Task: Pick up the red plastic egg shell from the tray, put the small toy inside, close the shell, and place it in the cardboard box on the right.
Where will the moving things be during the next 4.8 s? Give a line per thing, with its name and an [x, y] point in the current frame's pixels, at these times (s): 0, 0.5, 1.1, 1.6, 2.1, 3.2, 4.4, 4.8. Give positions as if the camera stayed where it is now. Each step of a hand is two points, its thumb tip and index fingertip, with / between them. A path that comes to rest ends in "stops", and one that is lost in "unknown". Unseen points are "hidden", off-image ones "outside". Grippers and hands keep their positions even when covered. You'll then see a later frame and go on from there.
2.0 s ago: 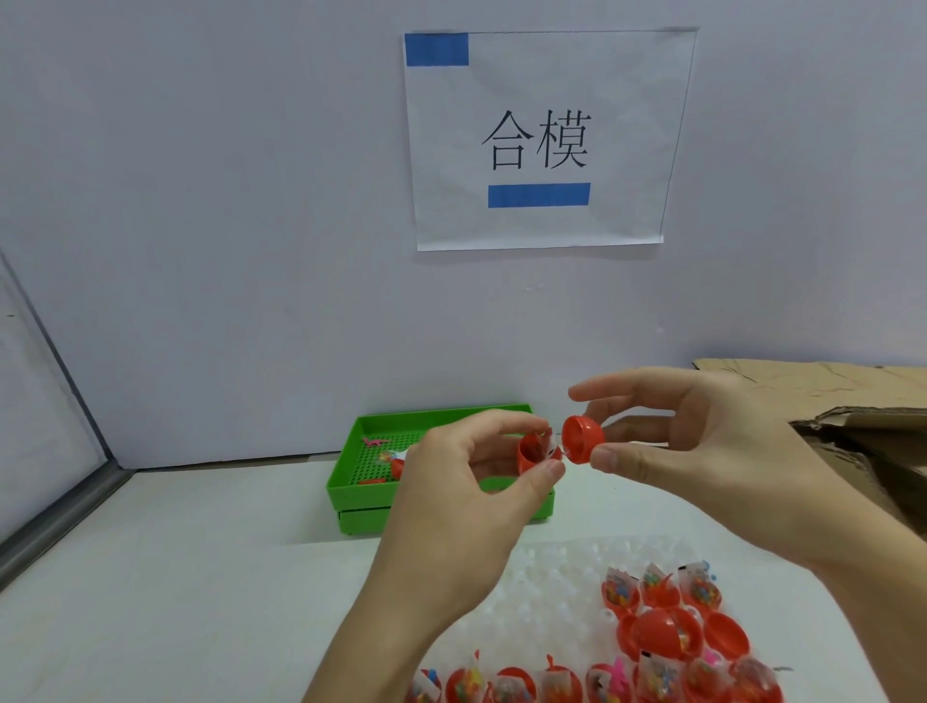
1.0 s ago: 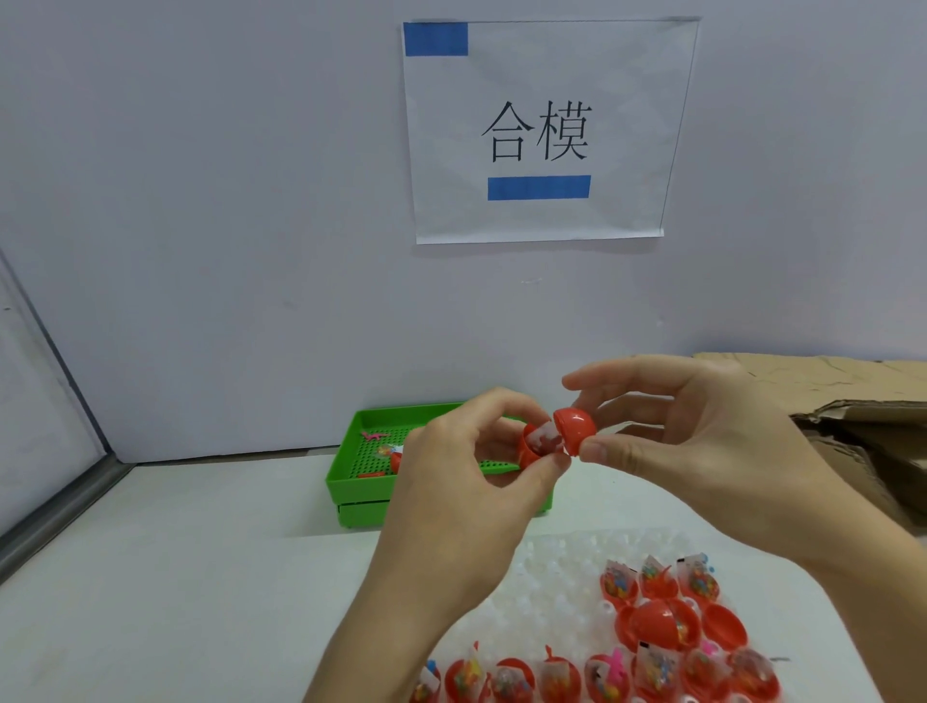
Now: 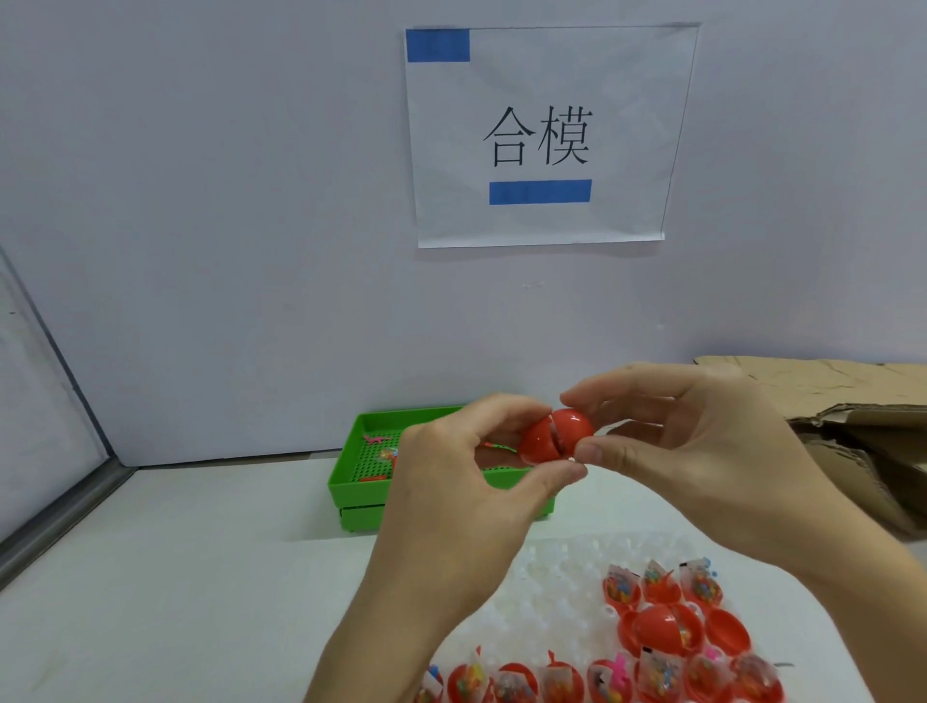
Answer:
left hand: [588, 465]/[575, 421] [558, 439]/[571, 421] [601, 439]/[578, 401] [592, 449]/[585, 403] [599, 459]/[589, 386] [573, 449]/[562, 394] [591, 473]/[587, 415] [564, 463]/[573, 407]
right hand: [582, 458]/[564, 410] [574, 452]/[558, 409] [585, 445]/[566, 403] [592, 451]/[581, 403] [584, 440]/[578, 400] [567, 441]/[564, 403] [577, 451]/[573, 430] [557, 449]/[559, 428]

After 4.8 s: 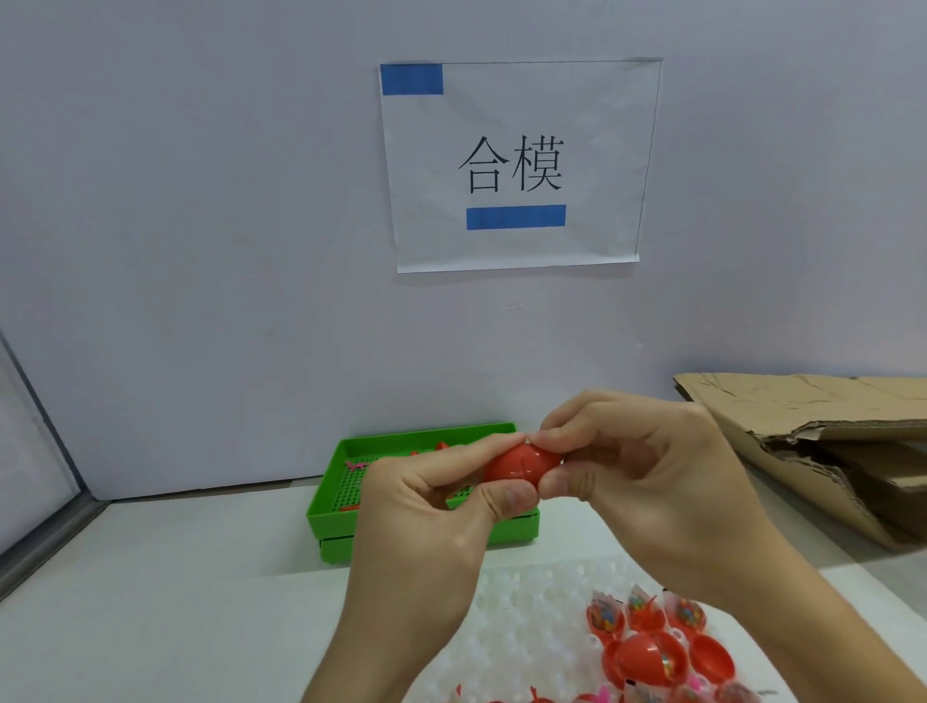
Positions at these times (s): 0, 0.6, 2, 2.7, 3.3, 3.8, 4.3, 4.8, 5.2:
red plastic egg shell: [523, 465] [525, 443] [528, 447] [530, 438] [541, 443] [542, 439] [544, 436] [534, 451] [539, 447]
small toy in clear and white packet: hidden [529, 438] [521, 443] [509, 434] [530, 445] [529, 444] [522, 439] [521, 445] [533, 440]
left hand: [537, 493]/[544, 436] [536, 468]/[531, 420] [544, 466]/[540, 438] [531, 462]/[521, 412] [558, 478]/[548, 422] [554, 470]/[547, 429] [543, 459]/[537, 432] [549, 455]/[548, 448] [553, 450]/[556, 445]
right hand: [530, 479]/[530, 458] [551, 444]/[540, 405] [555, 459]/[540, 410] [583, 420]/[543, 411] [540, 443]/[530, 441] [533, 447]/[529, 441] [588, 461]/[554, 407] [561, 475]/[538, 419] [563, 465]/[546, 415]

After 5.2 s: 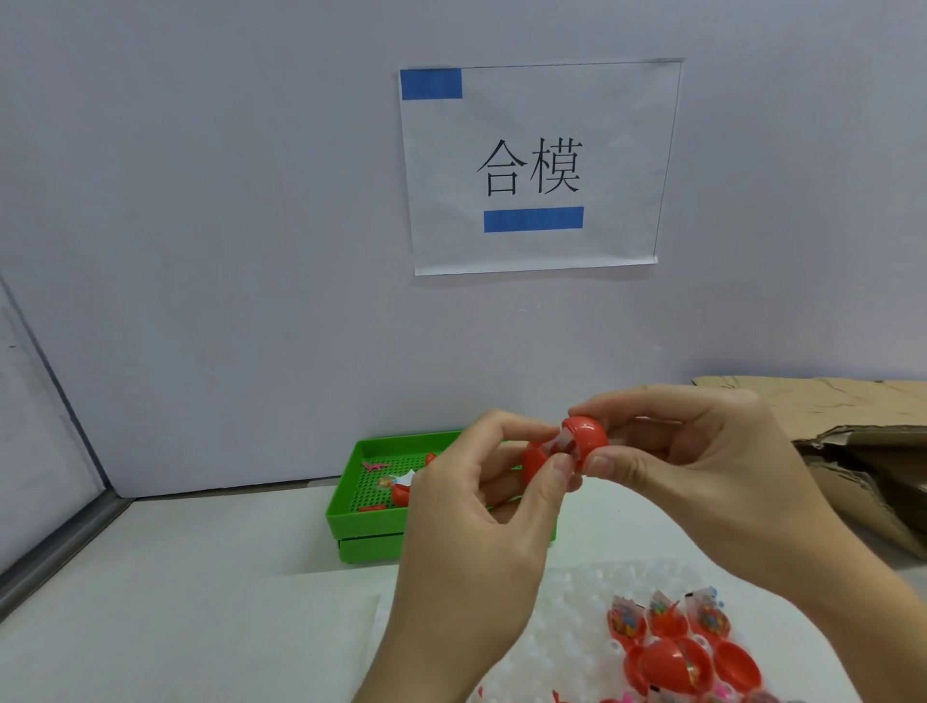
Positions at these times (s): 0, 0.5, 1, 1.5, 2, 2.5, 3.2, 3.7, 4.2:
red plastic egg shell: [565, 449] [558, 471] [563, 457] [562, 470] [553, 482] [529, 449] [539, 450] [532, 467] [534, 450]
left hand: [579, 453]/[582, 448] [574, 508]/[549, 446] [593, 503]/[584, 419] [584, 500]/[583, 437] [511, 483]/[576, 455] [552, 475]/[544, 424] [564, 494]/[550, 420] [519, 494]/[547, 443] [554, 483]/[540, 413]
right hand: [591, 468]/[571, 417] [571, 494]/[558, 445] [586, 506]/[578, 453] [567, 495]/[577, 457] [561, 478]/[552, 497] [543, 463]/[530, 421] [555, 472]/[557, 426] [534, 493]/[532, 463] [549, 466]/[557, 442]

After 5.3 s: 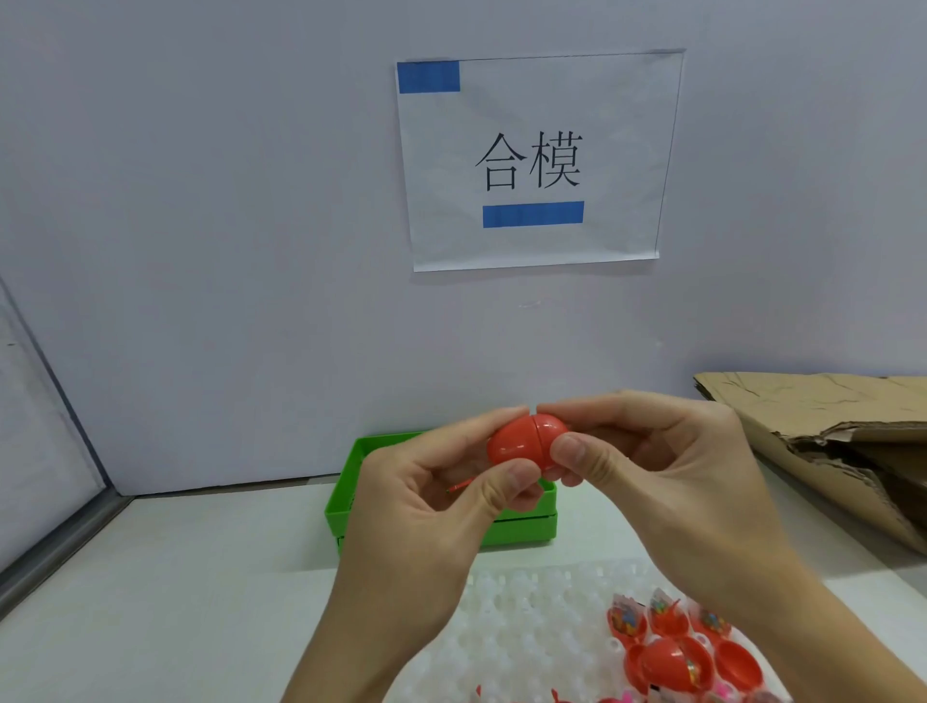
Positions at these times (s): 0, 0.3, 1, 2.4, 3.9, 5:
red plastic egg shell: [529, 442] [528, 448] [533, 458] [526, 448] [516, 489] [520, 457]
left hand: [539, 469]/[540, 400] [534, 470]/[541, 410] [496, 464]/[543, 425] [548, 489]/[543, 413] [530, 500]/[556, 462] [567, 505]/[542, 429]
right hand: [558, 455]/[542, 419] [559, 469]/[545, 435] [534, 464]/[531, 453] [542, 470]/[540, 432] [528, 493]/[518, 487] [544, 464]/[546, 421]

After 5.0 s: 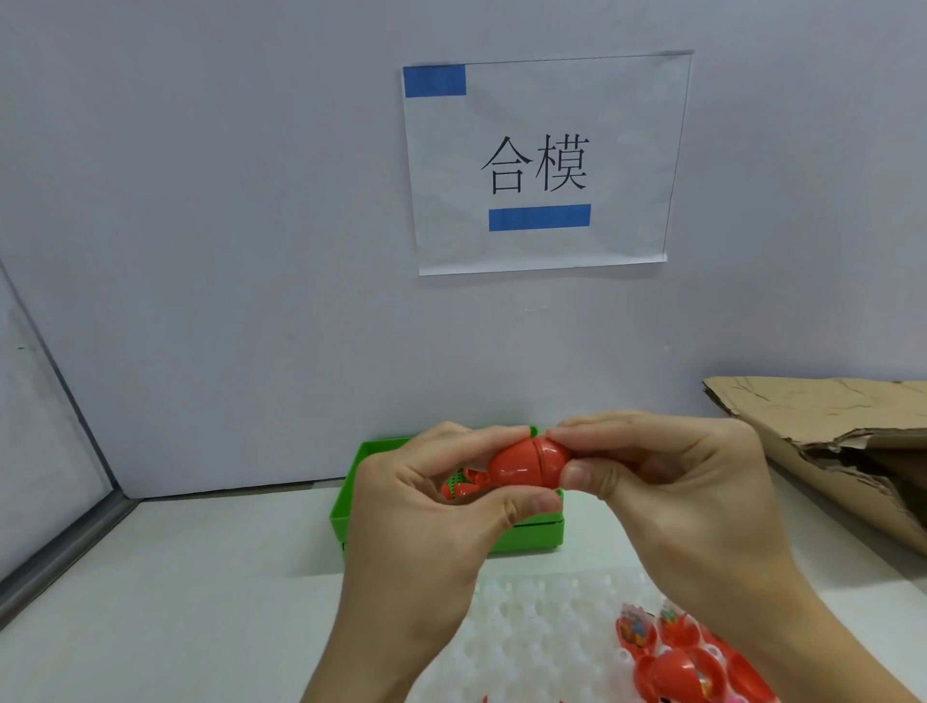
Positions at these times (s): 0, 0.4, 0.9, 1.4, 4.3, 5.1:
red plastic egg shell: [529, 465] [529, 466] [528, 473] [530, 485] hidden [531, 506]
left hand: [577, 515]/[551, 436] [577, 511]/[550, 432] [579, 525]/[561, 441] [532, 503]/[562, 468] unknown
right hand: [552, 472]/[554, 429] [547, 477]/[552, 444] [549, 483]/[543, 466] [556, 472]/[534, 435] unknown

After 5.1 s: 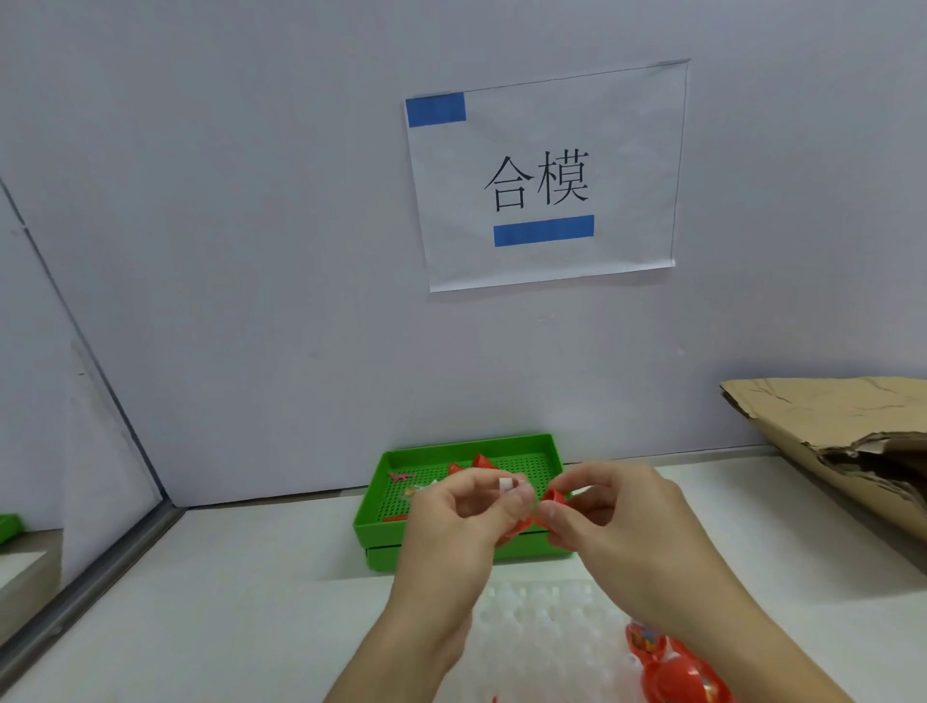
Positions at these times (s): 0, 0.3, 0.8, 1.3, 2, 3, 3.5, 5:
red plastic egg shell: [536, 515] [566, 507] [583, 481] [507, 460] stops
small toy in clear and white packet: [508, 486] [455, 423] hidden hidden [443, 463] stops
red plastic egg shell with colorful toy: [684, 683] [684, 683] [684, 683] [684, 683] [684, 683] [689, 668] [578, 521] [516, 483]
left hand: [531, 488]/[530, 485] [469, 421]/[465, 424] [563, 474]/[567, 447] [522, 465]/[465, 415] [621, 620]/[626, 634] [713, 666]/[686, 652] [564, 530]/[570, 521] [568, 510]/[554, 461]
right hand: [532, 501]/[545, 496] [567, 479]/[579, 484] [585, 466]/[596, 463] [616, 443]/[622, 437] [631, 547]/[628, 562] [626, 512]/[623, 530] [598, 533]/[565, 485] [539, 466]/[544, 465]

